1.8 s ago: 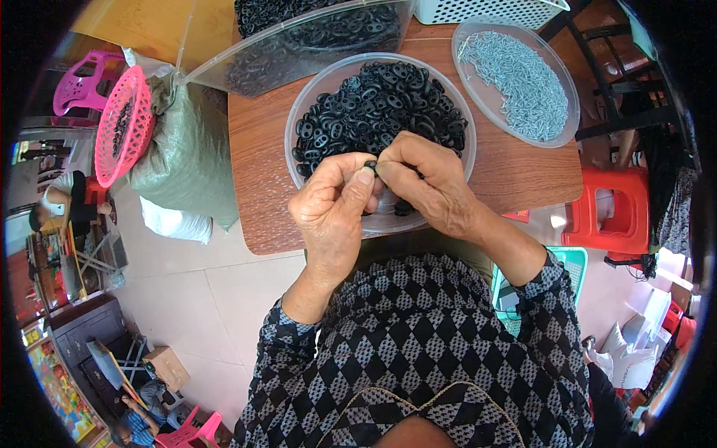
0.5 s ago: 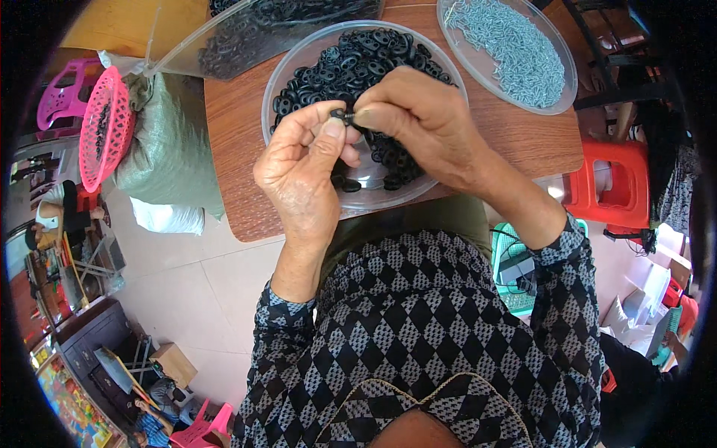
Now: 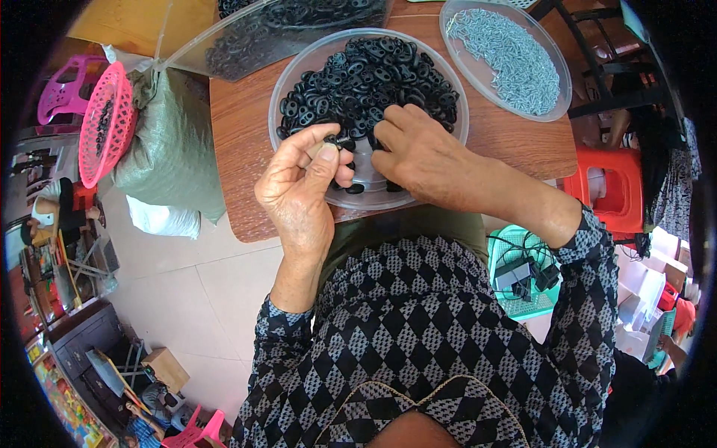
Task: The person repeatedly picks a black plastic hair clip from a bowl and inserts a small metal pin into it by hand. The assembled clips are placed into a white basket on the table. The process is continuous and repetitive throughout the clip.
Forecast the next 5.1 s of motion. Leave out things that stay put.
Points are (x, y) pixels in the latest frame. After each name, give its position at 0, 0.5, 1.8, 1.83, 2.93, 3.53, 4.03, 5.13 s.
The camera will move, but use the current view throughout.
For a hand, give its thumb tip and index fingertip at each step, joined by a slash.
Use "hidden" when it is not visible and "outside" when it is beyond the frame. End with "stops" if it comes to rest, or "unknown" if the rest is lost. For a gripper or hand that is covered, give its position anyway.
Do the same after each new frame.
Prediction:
black plastic clip piece: (333, 139) (349, 124) (356, 131) (356, 131) (341, 126) (361, 137) (360, 138) (370, 142)
small metal pin: (344, 140) (359, 123) (366, 129) (365, 129) (350, 125) (367, 132) (367, 132) hidden
black plastic clip piece: hidden (384, 119) (384, 116) (384, 117) (375, 127) (372, 118) (370, 120) (373, 133)
left hand: (333, 145)/(333, 128) (346, 130)/(350, 119) (353, 137)/(353, 116) (354, 139)/(354, 118) (340, 129)/(337, 116) (362, 140)/(353, 120) (362, 141)/(350, 122) (369, 147)/(366, 113)
right hand: (394, 171)/(395, 163) (395, 127)/(390, 114) (391, 117)/(376, 106) (392, 116)/(376, 106) (383, 131)/(383, 120) (386, 108)/(384, 109) (383, 117)/(381, 112) (390, 131)/(381, 120)

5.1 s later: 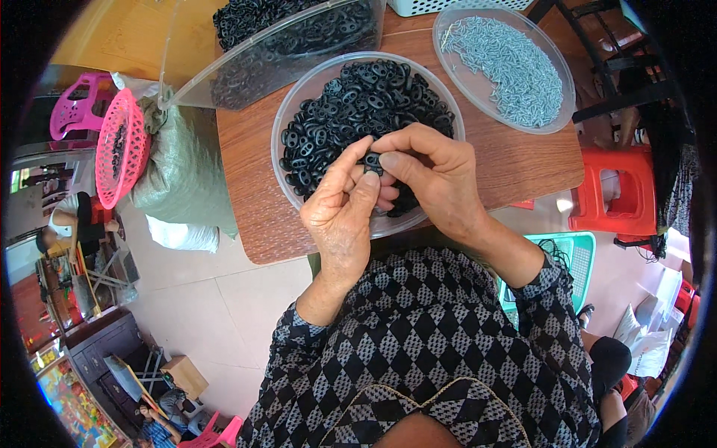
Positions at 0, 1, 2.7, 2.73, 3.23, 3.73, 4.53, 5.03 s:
left hand: (370, 175)/(366, 142) (372, 177)/(364, 149) (382, 181)/(366, 148) (382, 182)/(366, 149) (380, 186)/(366, 156) (385, 183)/(369, 155) (373, 179)/(366, 153) outside
right hand: (389, 159)/(380, 148) (391, 181)/(388, 154) (391, 182)/(389, 150) (391, 182)/(390, 151) (389, 185)/(391, 157) (388, 185)/(392, 157) (429, 130)/(430, 118) outside

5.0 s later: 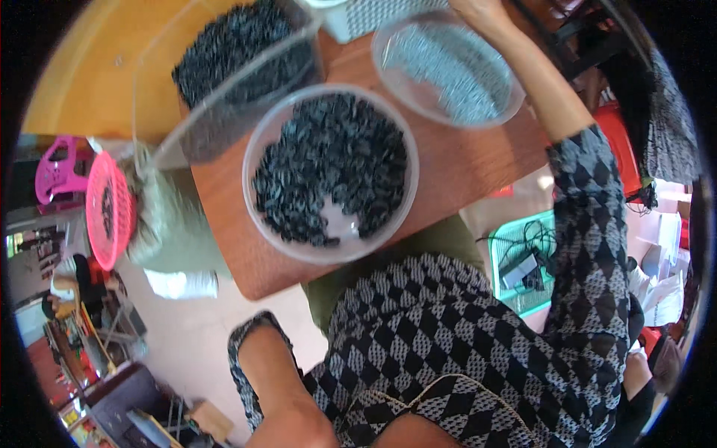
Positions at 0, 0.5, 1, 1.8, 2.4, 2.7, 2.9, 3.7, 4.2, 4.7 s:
black plastic clip piece: hidden hidden hidden hidden hidden hidden hidden (336, 190) (347, 202) (348, 201)
left hand: outside outside (325, 430)/(305, 445) (349, 203)/(351, 196) (357, 188)/(346, 170) (358, 195)/(346, 174) (353, 198)/(336, 178) (340, 191)/(333, 177) (343, 204)/(345, 197) (351, 202)/(345, 188)
right hand: outside (368, 170)/(361, 167) (358, 180)/(352, 175) (388, 163)/(385, 152) (381, 182)/(380, 175) (369, 186)/(369, 187) (366, 176)/(367, 177) (356, 193)/(355, 192) (417, 80)/(409, 75) (428, 75)/(419, 69)

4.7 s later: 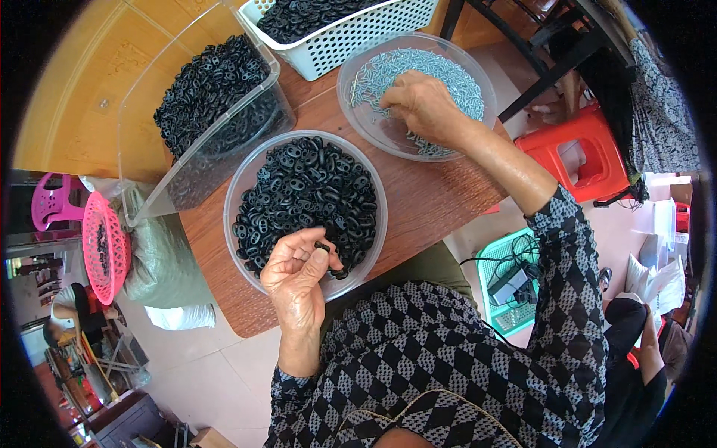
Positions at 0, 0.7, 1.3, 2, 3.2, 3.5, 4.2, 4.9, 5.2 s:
black plastic clip piece: (322, 246) (319, 248) (323, 242) hidden (383, 133) (378, 136) (366, 137) (370, 138) (365, 133)
small metal pin: hidden hidden hidden hidden (379, 112) (379, 115) (391, 96) (373, 114) (381, 112)
left hand: (324, 248)/(319, 234) (320, 248)/(319, 243) (325, 244)/(321, 238) (321, 156)/(327, 154) (375, 128)/(378, 126) (377, 128)/(377, 127) (359, 129)/(361, 129) (359, 130)/(363, 128) (356, 127)/(360, 118)
right hand: (394, 111)/(384, 106) (394, 117)/(388, 114) (394, 114)/(392, 110) (393, 105)/(385, 100) (390, 112)/(378, 103) (386, 121)/(378, 105) (401, 108)/(396, 97) (383, 117)/(381, 117) (390, 116)/(388, 114)

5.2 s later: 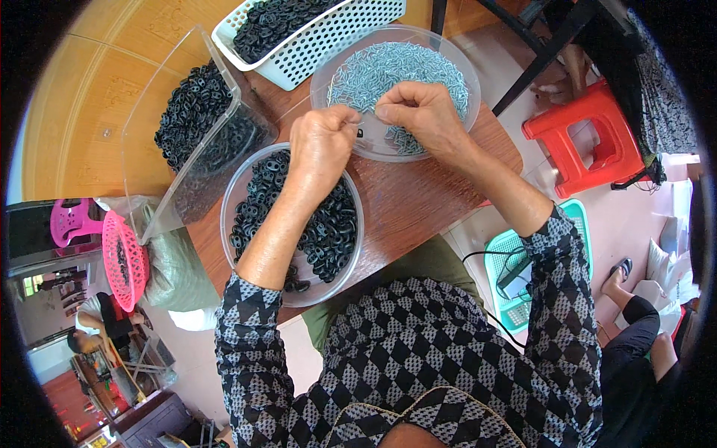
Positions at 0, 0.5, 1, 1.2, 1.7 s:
black plastic clip piece: (360, 132) (361, 129) (332, 200) (312, 230) (321, 244)
small metal pin: (373, 110) (374, 110) (353, 152) (343, 173) (317, 232)
left hand: (350, 128)/(354, 118) (352, 120)/(358, 109) (320, 194)/(326, 188) (308, 223)/(311, 216) (312, 243)/(313, 234)
right hand: (382, 113)/(381, 111) (384, 109)/(382, 108) (260, 440)/(273, 426) (287, 430)/(302, 419) (327, 232)/(329, 227)

